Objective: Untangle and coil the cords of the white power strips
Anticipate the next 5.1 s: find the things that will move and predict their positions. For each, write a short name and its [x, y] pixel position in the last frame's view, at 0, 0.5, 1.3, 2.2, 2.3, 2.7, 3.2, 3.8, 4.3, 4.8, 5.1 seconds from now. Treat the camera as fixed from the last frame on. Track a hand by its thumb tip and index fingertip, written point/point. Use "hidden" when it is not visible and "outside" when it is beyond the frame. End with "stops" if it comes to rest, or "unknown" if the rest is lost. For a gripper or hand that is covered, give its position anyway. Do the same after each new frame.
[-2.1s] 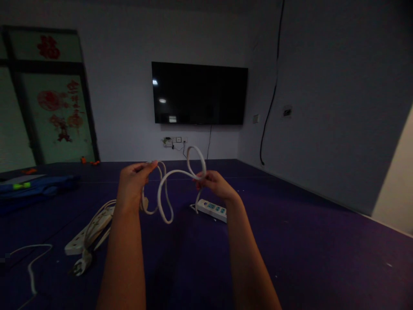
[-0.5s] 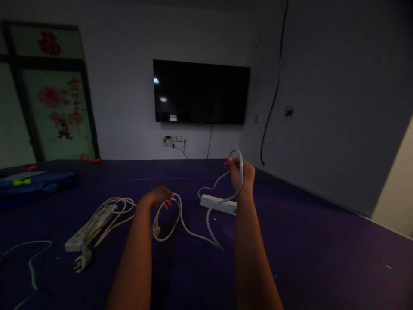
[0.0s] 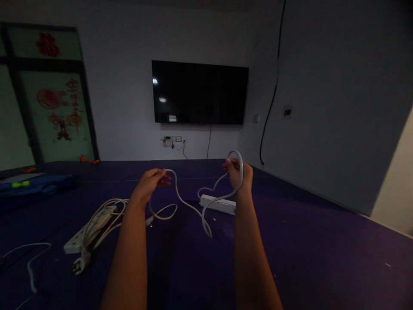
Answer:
left hand: [168, 171]/[167, 176] [123, 145]/[131, 150] [118, 146]/[126, 152] [204, 193]/[204, 195] [195, 173]/[196, 181] [141, 145]/[148, 153] [147, 147]/[141, 135] [173, 154]/[154, 142] [118, 144]/[129, 149] [95, 148]/[68, 136] [154, 159]/[147, 152]
right hand: [226, 160]/[225, 162] [208, 187]/[202, 185] [148, 218]/[152, 222] [218, 148]/[217, 141] [210, 151]/[209, 144] [163, 215]/[163, 209] [169, 174]/[166, 184] [172, 166]/[167, 175] [189, 170]/[191, 176] [209, 158]/[204, 165] [221, 149]/[214, 159]

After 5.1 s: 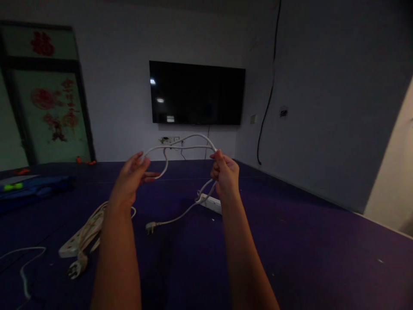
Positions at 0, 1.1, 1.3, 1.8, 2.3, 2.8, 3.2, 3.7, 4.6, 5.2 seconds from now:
white power strip with blue sockets and cord: [214, 204] [212, 213] [209, 215] [208, 214] [163, 222] [159, 221] [125, 240] [126, 245] [149, 236] [106, 233]
left hand: [152, 159]/[145, 153] [195, 190]/[193, 194] [192, 197]/[193, 196] [190, 188]/[190, 193] [174, 182]/[158, 188] [164, 170]/[155, 180] [101, 165]/[96, 177] [87, 173]/[86, 186] [156, 156]/[146, 175] [131, 158]/[131, 173]
right hand: [218, 150]/[211, 159] [288, 152]/[275, 162] [292, 158]/[283, 164] [307, 166]/[299, 169] [297, 170]/[290, 172] [292, 167]/[288, 169] [301, 177]/[296, 177] [349, 199]/[341, 199] [185, 160]/[181, 150] [150, 204]/[150, 195]

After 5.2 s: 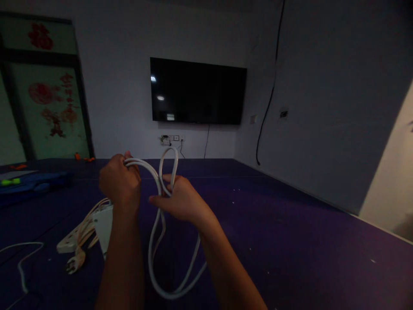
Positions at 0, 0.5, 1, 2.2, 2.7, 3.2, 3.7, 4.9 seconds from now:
white power strip with blue sockets and cord: [104, 229] [155, 204] [172, 220] [185, 224] [183, 224] [179, 225] [188, 231] [183, 275]
left hand: [130, 156]/[129, 170] [174, 161]/[169, 162] [200, 189]/[194, 185] [205, 197]/[209, 192] [173, 170]/[176, 165] [167, 169]/[168, 171] [170, 169]/[163, 178] [182, 171]/[177, 177]
right hand: [148, 202]/[149, 192] [181, 161]/[184, 168] [203, 153]/[203, 156] unknown

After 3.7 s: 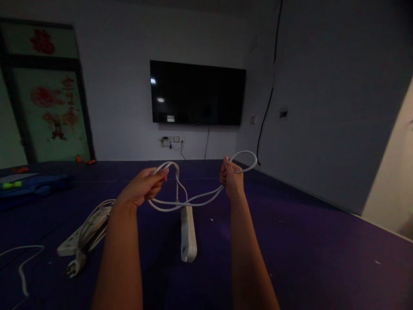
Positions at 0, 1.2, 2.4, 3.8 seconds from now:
white power strip with blue sockets and cord: [188, 233] [184, 278] [185, 278] [175, 282]
left hand: [170, 170]/[164, 180] [182, 173]/[178, 178] [191, 165]/[191, 168] [150, 149]/[152, 157]
right hand: [226, 156]/[225, 171] [191, 172]/[182, 183] [193, 167]/[188, 176] [174, 233]/[182, 211]

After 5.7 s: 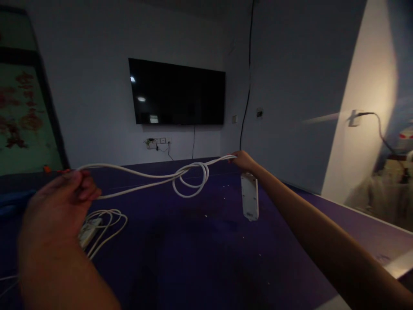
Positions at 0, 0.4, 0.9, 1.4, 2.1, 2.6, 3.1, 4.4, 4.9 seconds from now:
white power strip with blue sockets and cord: [250, 196] [211, 202] [187, 190] [157, 206] [120, 227] [121, 232] [121, 234] [121, 242] [121, 242]
right hand: [229, 160]/[227, 163] [209, 143]/[207, 142] [184, 139]/[180, 137] [166, 151]/[161, 148] [143, 177]/[139, 178] [140, 201]/[137, 204] [184, 214]/[181, 216] [190, 236]/[199, 249] [190, 236]/[199, 249]

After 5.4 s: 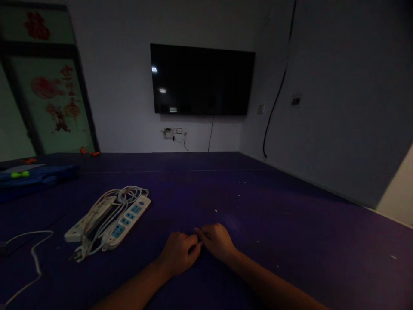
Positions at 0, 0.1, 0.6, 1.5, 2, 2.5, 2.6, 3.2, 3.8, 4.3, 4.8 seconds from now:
white power strip with blue sockets and cord: [127, 221] [127, 221] [127, 221] [127, 221] [127, 221] [127, 221] [127, 221] [127, 221] [131, 219] [122, 196] [145, 156]
left hand: [199, 244]/[194, 252] [199, 244]/[195, 253] [199, 244]/[194, 253] [199, 245]/[194, 253] [199, 245]/[194, 254] [199, 244]/[194, 254] [199, 244]/[194, 253] [199, 243]/[192, 248] [144, 213]/[135, 209] [138, 186]/[126, 181] [157, 143]/[141, 138]
right hand: [196, 230]/[204, 244] [196, 230]/[204, 244] [196, 231]/[204, 244] [196, 230]/[204, 244] [196, 230]/[204, 244] [195, 231]/[204, 244] [196, 231]/[204, 244] [196, 230]/[204, 243] [198, 227]/[205, 241] [198, 226]/[206, 241] [207, 217]/[207, 224]

